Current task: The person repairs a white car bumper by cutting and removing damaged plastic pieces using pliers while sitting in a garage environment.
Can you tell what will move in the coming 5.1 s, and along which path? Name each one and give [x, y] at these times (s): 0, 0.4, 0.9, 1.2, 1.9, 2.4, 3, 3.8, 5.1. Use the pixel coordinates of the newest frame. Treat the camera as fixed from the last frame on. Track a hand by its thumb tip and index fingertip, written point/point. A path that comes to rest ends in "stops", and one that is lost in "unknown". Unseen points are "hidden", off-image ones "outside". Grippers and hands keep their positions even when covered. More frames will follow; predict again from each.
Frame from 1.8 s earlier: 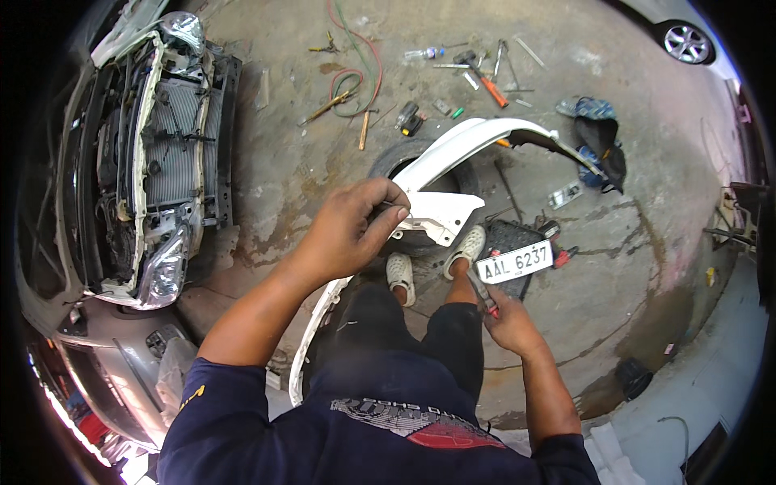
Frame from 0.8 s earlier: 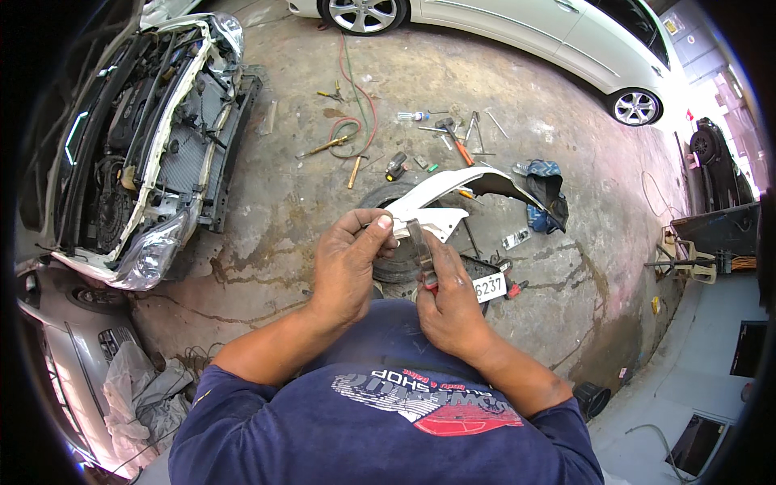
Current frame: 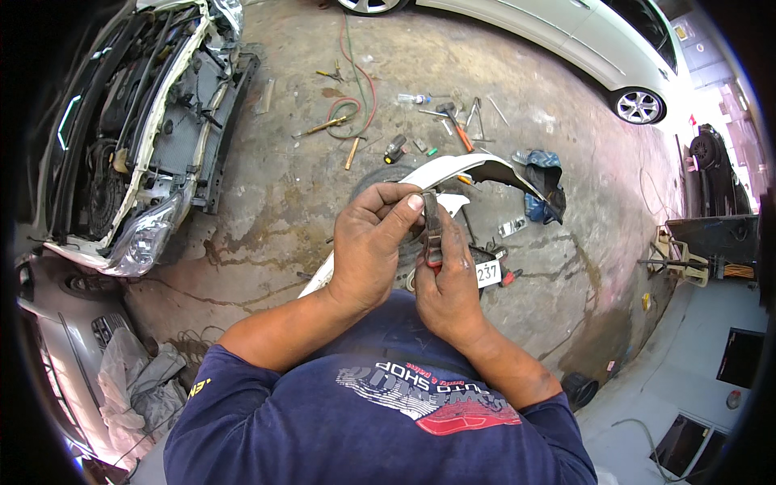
red-handled pliers: [433, 230] [422, 227] [419, 225] [426, 226] [418, 255] [417, 272] [409, 242] [401, 250] [412, 272]
short thin metal wire: [421, 194] [408, 190] [403, 190] [412, 193] [395, 236] [390, 253] [387, 229] [386, 250] hidden
left hand: [416, 200]/[415, 193] [403, 197]/[407, 188] [403, 200]/[401, 194] [408, 203]/[405, 199] [387, 245]/[381, 234] [379, 257]/[372, 248] [385, 238]/[386, 191] [385, 263]/[393, 224] [396, 284]/[405, 256]
right hand: [432, 261]/[439, 201] [421, 258]/[427, 197] [424, 256]/[424, 195] [431, 257]/[431, 195] [403, 284]/[405, 244] [404, 309]/[398, 275] [426, 268]/[405, 215] [406, 282]/[394, 231] [412, 302]/[402, 268]

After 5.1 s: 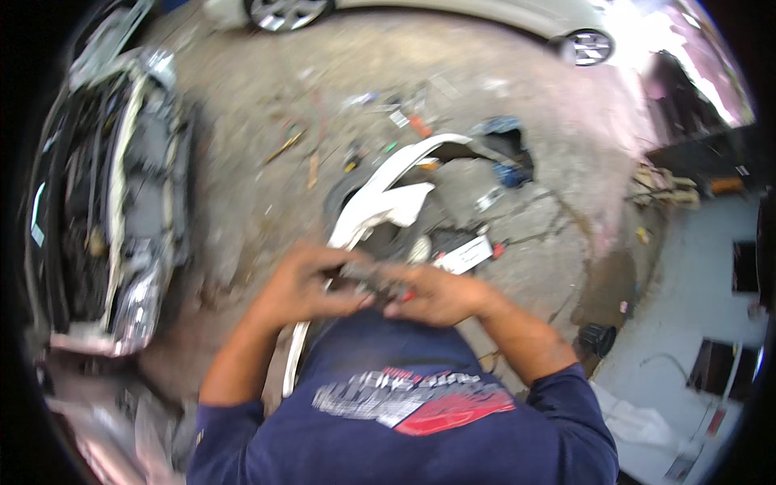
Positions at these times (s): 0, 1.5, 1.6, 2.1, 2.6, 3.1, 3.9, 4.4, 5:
red-handled pliers: [377, 284] [363, 281] [368, 277] [359, 275] [381, 284] [377, 278] [367, 253] [446, 241] [482, 226]
short thin metal wire: hidden hidden hidden hidden [349, 266] [349, 255] [349, 240] [282, 182] [345, 229]
left hand: [364, 301]/[364, 272] [342, 297]/[341, 269] [347, 291]/[346, 261] [350, 289]/[344, 252] [346, 255]/[350, 260] [338, 245]/[346, 256] [345, 230]/[345, 241] [295, 198]/[302, 198] [340, 225]/[341, 222]
right hand: [386, 312]/[367, 282] [391, 313]/[360, 274] [392, 310]/[362, 275] [397, 309]/[375, 279] [397, 292]/[380, 269] [399, 288]/[377, 267] [388, 278]/[385, 262] [454, 260]/[442, 234] [493, 243]/[485, 233]

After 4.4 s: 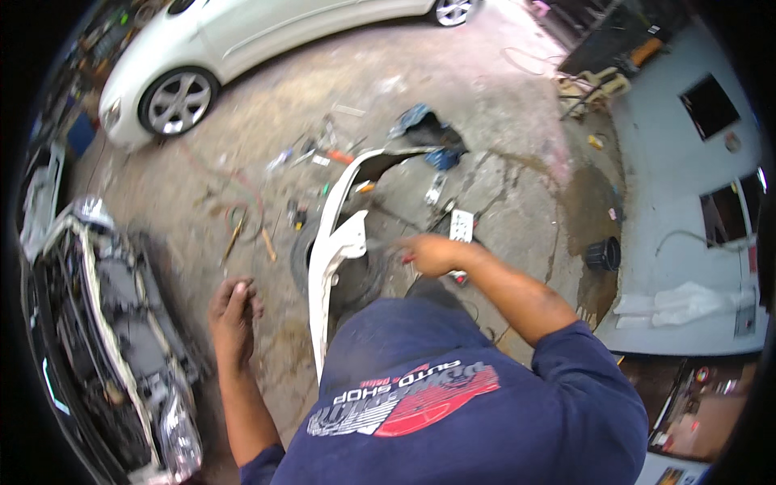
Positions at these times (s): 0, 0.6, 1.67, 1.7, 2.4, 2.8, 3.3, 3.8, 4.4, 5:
red-handled pliers: [398, 255] [434, 225] [400, 210] [397, 214] hidden hidden hidden hidden hidden hidden
white car bumper: [326, 228] [326, 228] [326, 228] [326, 228] [326, 228] [326, 228] [326, 228] [326, 228] [321, 248] [320, 251]
short thin metal wire: [226, 276] [302, 289] [320, 233] [320, 236] [324, 232] [327, 230] [326, 232] hidden hidden hidden
left hand: [242, 285]/[249, 281] [296, 287]/[297, 284] [317, 234]/[317, 234] [316, 237]/[316, 236] [331, 228]/[328, 228] [330, 230]/[325, 230] [329, 233]/[325, 235] [329, 239]/[324, 238] [333, 263]/[304, 259] [319, 268]/[314, 272]
right hand: [413, 268]/[392, 250] [451, 231]/[440, 225] [395, 222]/[388, 220] [393, 224]/[386, 222] [334, 225]/[331, 219] [327, 228]/[323, 223] [330, 228]/[325, 225] [328, 232]/[323, 233] [320, 244]/[319, 248] [316, 249]/[314, 253]

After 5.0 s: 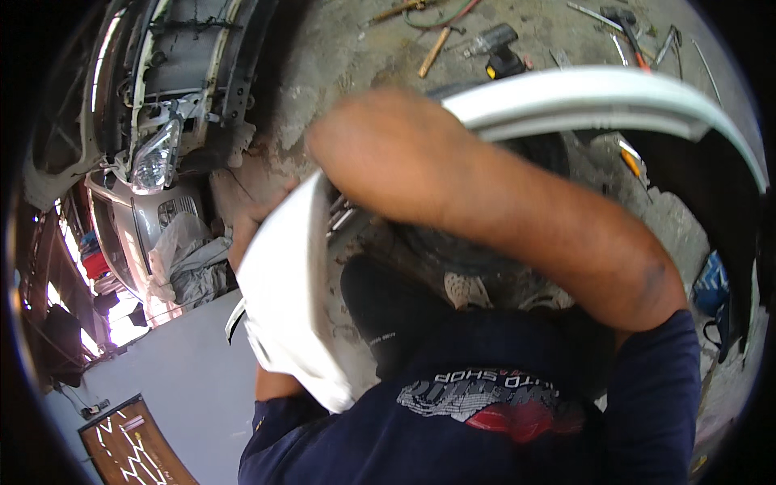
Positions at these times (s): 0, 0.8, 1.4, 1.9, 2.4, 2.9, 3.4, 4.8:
white car bumper: [358, 176] [370, 173] [372, 176] [410, 159] [414, 156] [414, 156] [414, 156] [366, 179]
short thin metal wire: hidden hidden hidden [406, 243] [416, 275] [411, 274] hidden hidden
left hand: [294, 217]/[286, 206] [247, 194]/[236, 182] [253, 197]/[218, 174] [327, 252]/[303, 234] [400, 290]/[423, 265] [398, 288]/[420, 258] [349, 248]/[368, 219] [305, 191]/[297, 169]
right hand: [345, 164]/[344, 165] [330, 119]/[317, 110] [314, 121]/[303, 112] [433, 233]/[423, 222] [437, 278]/[424, 267] [436, 276]/[420, 263] [408, 253]/[406, 240] [340, 136]/[336, 133]

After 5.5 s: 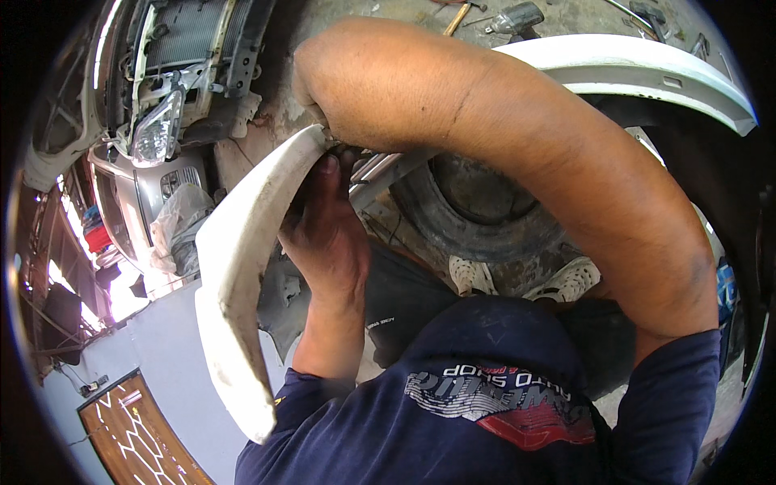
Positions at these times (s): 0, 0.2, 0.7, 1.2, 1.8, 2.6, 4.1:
white car bumper: [364, 152] [365, 153] [361, 156] [365, 145] [366, 134] [361, 145] [379, 139]
left hand: [322, 167]/[298, 142] [323, 166]/[299, 141] [320, 159]/[319, 145] [305, 148]/[304, 128] [300, 137]/[309, 124] [295, 139]/[308, 128] [307, 150]/[314, 143]
right hand: [356, 112]/[344, 113] [362, 128]/[335, 112] [348, 130]/[334, 111] [330, 114]/[318, 100] [318, 110]/[310, 100] [319, 116]/[312, 104] [338, 115]/[330, 104]

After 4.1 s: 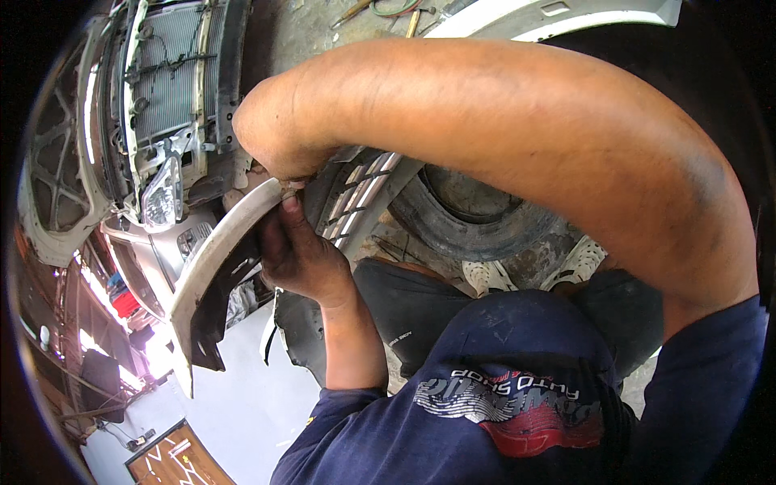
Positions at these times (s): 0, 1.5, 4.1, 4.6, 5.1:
white car bumper: [333, 179] [326, 193] [318, 205] [315, 216] [321, 200]
left hand: [280, 202]/[288, 193] [279, 202]/[286, 190] [277, 199]/[265, 198] [283, 207]/[263, 204] [288, 202]/[270, 194]

